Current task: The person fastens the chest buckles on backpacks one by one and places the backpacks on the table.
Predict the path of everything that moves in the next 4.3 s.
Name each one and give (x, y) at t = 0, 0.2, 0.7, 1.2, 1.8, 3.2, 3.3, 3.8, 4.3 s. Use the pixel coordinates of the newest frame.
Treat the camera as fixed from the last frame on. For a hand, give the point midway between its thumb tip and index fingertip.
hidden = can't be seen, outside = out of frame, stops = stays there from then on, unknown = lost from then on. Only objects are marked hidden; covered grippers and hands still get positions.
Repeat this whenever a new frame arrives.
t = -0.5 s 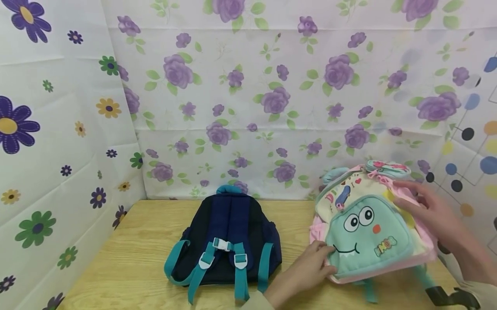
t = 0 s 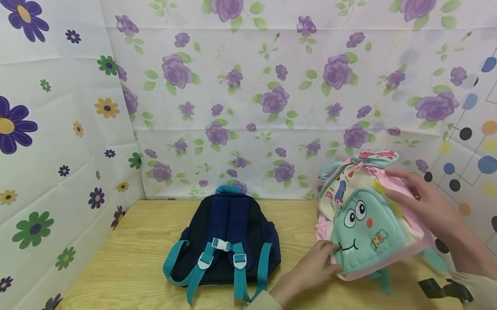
pink and mint cartoon backpack: (370, 220) (370, 218) (361, 216) (354, 215) (348, 216) (333, 218) (331, 218) (320, 218) (317, 220)
left hand: (336, 253) (338, 252) (339, 252) (341, 254) (325, 240) (310, 226) (308, 225) (301, 222) (296, 217)
right hand: (380, 180) (374, 178) (357, 174) (340, 173) (335, 173) (329, 181) (328, 181) (320, 187) (310, 190)

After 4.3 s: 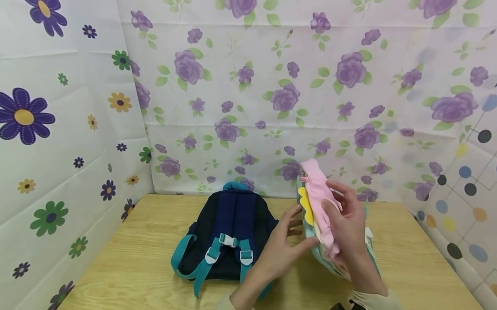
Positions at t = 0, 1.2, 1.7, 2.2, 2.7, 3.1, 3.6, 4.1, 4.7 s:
pink and mint cartoon backpack: (326, 220) (322, 224) (326, 228) (333, 231) (337, 235) (339, 239) stops
left hand: (305, 216) (295, 214) (293, 216) (293, 224) (295, 237) (298, 243) (300, 247) (316, 236) (337, 232)
right hand: (320, 189) (297, 200) (324, 203) (344, 212) (353, 216) (354, 218) (353, 220) (354, 225) (354, 233)

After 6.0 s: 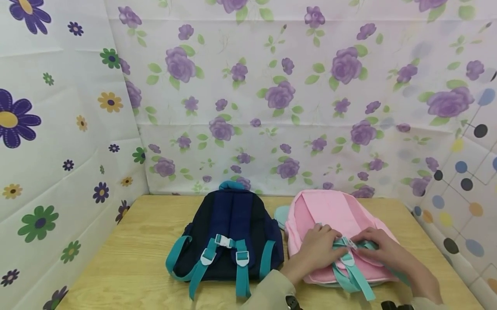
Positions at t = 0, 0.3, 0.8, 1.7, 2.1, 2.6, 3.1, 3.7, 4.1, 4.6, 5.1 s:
left hand: (339, 240) (341, 238) (340, 238) (327, 234) (321, 233) (322, 234) (321, 232) (322, 235) (322, 233) stops
right hand: (347, 243) (348, 243) (348, 242) (347, 240) (347, 239) (348, 237) (345, 234) (345, 232) (340, 234) stops

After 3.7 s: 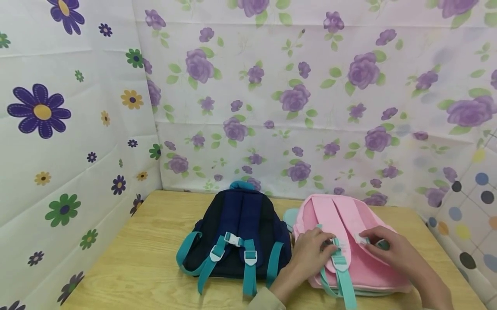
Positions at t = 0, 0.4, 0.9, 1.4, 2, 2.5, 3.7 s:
left hand: (331, 239) (332, 238) (332, 235) (332, 235) (333, 236) (333, 237) (317, 229)
right hand: (356, 239) (350, 240) (348, 240) (348, 241) (345, 241) stops

